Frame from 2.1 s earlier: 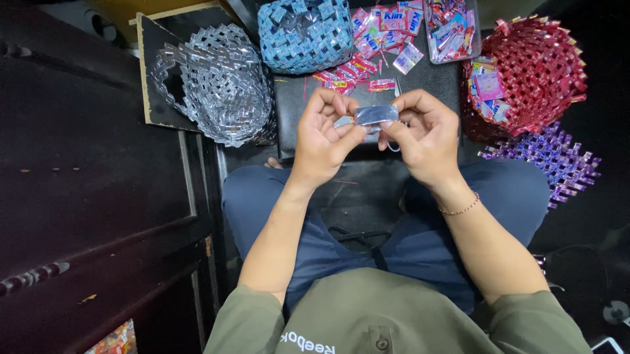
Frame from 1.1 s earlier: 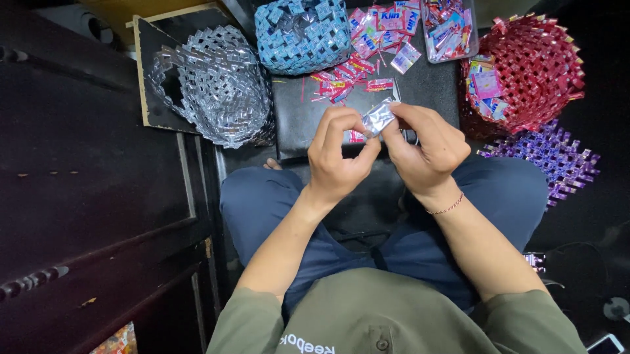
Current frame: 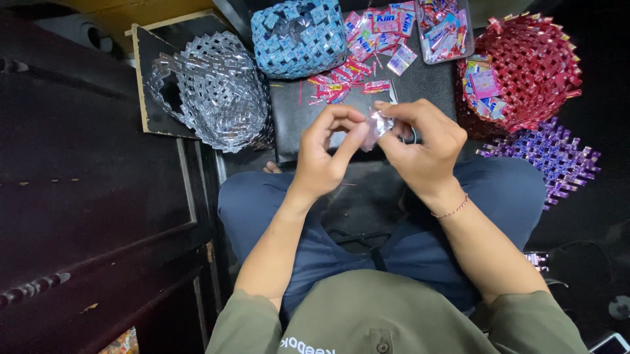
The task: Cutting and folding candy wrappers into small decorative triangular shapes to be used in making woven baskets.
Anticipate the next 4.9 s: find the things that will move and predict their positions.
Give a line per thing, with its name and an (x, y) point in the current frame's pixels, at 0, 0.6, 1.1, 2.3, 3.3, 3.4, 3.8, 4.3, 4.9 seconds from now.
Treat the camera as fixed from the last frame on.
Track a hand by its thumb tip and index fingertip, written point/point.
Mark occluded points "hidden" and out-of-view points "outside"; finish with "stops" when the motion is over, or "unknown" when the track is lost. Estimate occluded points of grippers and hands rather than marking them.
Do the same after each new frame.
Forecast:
silver foil wrapper piece: (377, 126) (369, 135) (362, 128) (361, 138) stops
left hand: (366, 129)/(366, 121) (366, 117)/(363, 127) (362, 117)/(359, 129) (355, 125)/(358, 120) (356, 130)/(359, 124) (356, 129)/(360, 123) (358, 131)/(361, 124) (358, 131)/(362, 125) (353, 128)/(359, 121)
right hand: (389, 114)/(385, 115) (375, 114)/(367, 116) (374, 110)/(371, 117) (373, 123)/(363, 124) (375, 130)/(367, 132) (375, 128)/(366, 134) (379, 128)/(369, 134) (380, 131)/(365, 136) (373, 127)/(365, 131)

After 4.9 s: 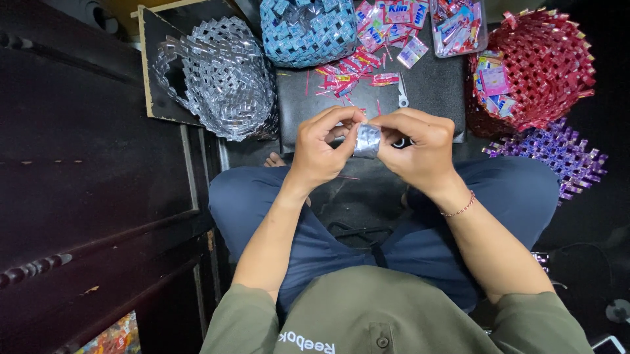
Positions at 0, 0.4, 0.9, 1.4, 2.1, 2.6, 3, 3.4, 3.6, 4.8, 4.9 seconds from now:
silver foil wrapper piece: (367, 140) (366, 139) (366, 137) (365, 134) (368, 140) (372, 116) (368, 113) (363, 122) (374, 115) (361, 104) (360, 103)
left hand: (360, 124)/(366, 117) (359, 123)/(364, 117) (362, 122)/(365, 116) (361, 122)/(364, 116) (363, 125)/(367, 118) (358, 114)/(362, 94) (362, 119)/(357, 100) (354, 116)/(351, 105) (362, 123)/(366, 119) (347, 115)/(329, 88) (351, 115)/(331, 87)
right hand: (380, 123)/(372, 127) (381, 127)/(371, 125) (381, 122)/(373, 120) (377, 126)/(377, 113) (382, 124)/(375, 125) (393, 101)/(390, 105) (384, 108)/(385, 104) (388, 113)/(378, 106) (400, 111)/(395, 108) (379, 106)/(381, 100) (380, 103)/(381, 96)

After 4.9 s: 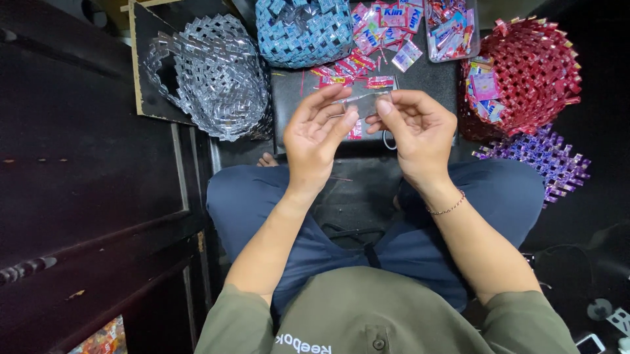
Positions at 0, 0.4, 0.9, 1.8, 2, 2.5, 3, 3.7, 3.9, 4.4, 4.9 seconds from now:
silver foil wrapper piece: (365, 102) (365, 98) (363, 83) (353, 96) (351, 101) (352, 98) (351, 102) (362, 102) (361, 106) (359, 115) (366, 119)
left hand: (356, 114)/(337, 85) (353, 109)/(345, 98) (315, 89)/(338, 76) (337, 109)/(342, 107) (344, 108)/(349, 109) (338, 103)/(345, 107) (350, 107)/(351, 109) (356, 122)/(331, 87) (353, 119)/(341, 93) (351, 118)/(343, 102) (351, 121)/(345, 107)
right hand: (385, 103)/(385, 96) (379, 101)/(386, 89) (381, 87)/(376, 81) (385, 93)/(367, 91) (360, 104)/(362, 105) (390, 91)/(373, 84) (361, 103)/(363, 99) (380, 103)/(367, 113) (378, 107)/(365, 115) (366, 120)/(371, 101) (388, 117)/(387, 106)

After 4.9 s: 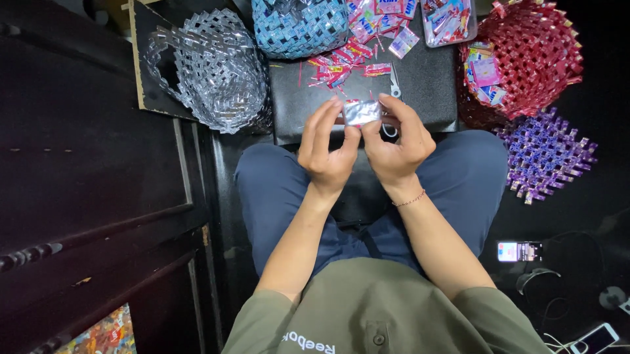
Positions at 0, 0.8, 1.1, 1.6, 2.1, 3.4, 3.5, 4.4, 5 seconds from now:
left hand: (347, 114)/(340, 100) (335, 114)/(338, 107) (343, 116)/(346, 106) (355, 127)/(360, 112) (350, 125)/(353, 112) (340, 121)/(343, 94) (339, 120)/(344, 95) (356, 116)/(356, 116) (352, 114)/(350, 117)
right hand: (384, 109)/(382, 98) (382, 109)/(382, 105) (383, 112)/(379, 101) (378, 120)/(376, 118) (370, 126)/(374, 124) (374, 118)/(382, 97) (372, 117)/(376, 98) (369, 118)/(378, 97) (373, 116)/(381, 85)

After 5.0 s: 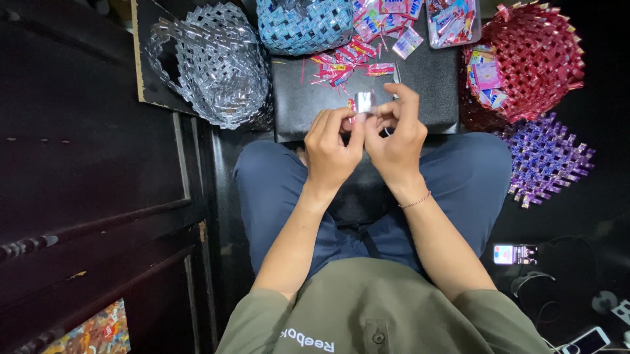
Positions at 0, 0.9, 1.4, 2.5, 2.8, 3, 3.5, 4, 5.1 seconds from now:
silver foil wrapper piece: (365, 102) (380, 98) (371, 98) (365, 94) (363, 103) (357, 102) (366, 95) (359, 100) (357, 103)
left hand: (358, 112)/(356, 116) (362, 112)/(363, 105) (355, 109)/(358, 106) (361, 107)/(357, 107) (350, 107)/(352, 113) (341, 109)/(345, 113) (359, 108)/(354, 110) (346, 107)/(348, 111) (341, 107)/(344, 112)
right hand: (378, 115)/(388, 84) (370, 109)/(386, 91) (365, 110)/(381, 88) (371, 108)/(386, 83) (374, 107)/(387, 79) (375, 112)/(385, 81) (369, 104)/(382, 83) (372, 113)/(386, 79) (375, 113)/(394, 79)

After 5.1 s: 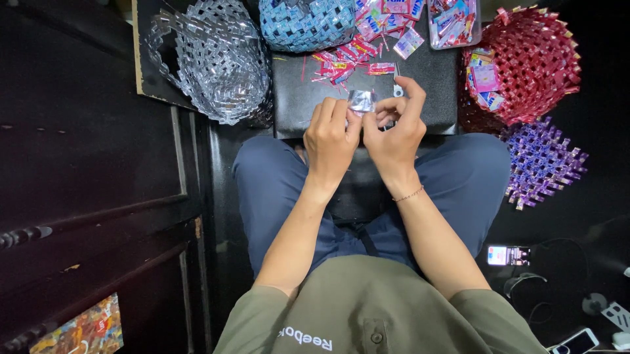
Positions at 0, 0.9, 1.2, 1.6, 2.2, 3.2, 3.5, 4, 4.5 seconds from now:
silver foil wrapper piece: (361, 101) (369, 104) (370, 107) (364, 102) (372, 98) (374, 92) (365, 94) stops
left hand: (345, 105)/(348, 110) (347, 106)/(355, 91) (351, 105)/(356, 93) (344, 109)/(340, 91) (362, 109)/(361, 97) (339, 97)/(354, 86) (353, 98)/(354, 91) (342, 99)/(351, 93) (340, 101)/(349, 97)
right hand: (378, 112)/(399, 79) (386, 105)/(386, 92) (375, 107)/(380, 96) (384, 104)/(386, 102) (390, 106)/(405, 92) (390, 90)/(404, 84) (380, 97)/(397, 84) (387, 100)/(403, 79) (391, 100)/(396, 77)

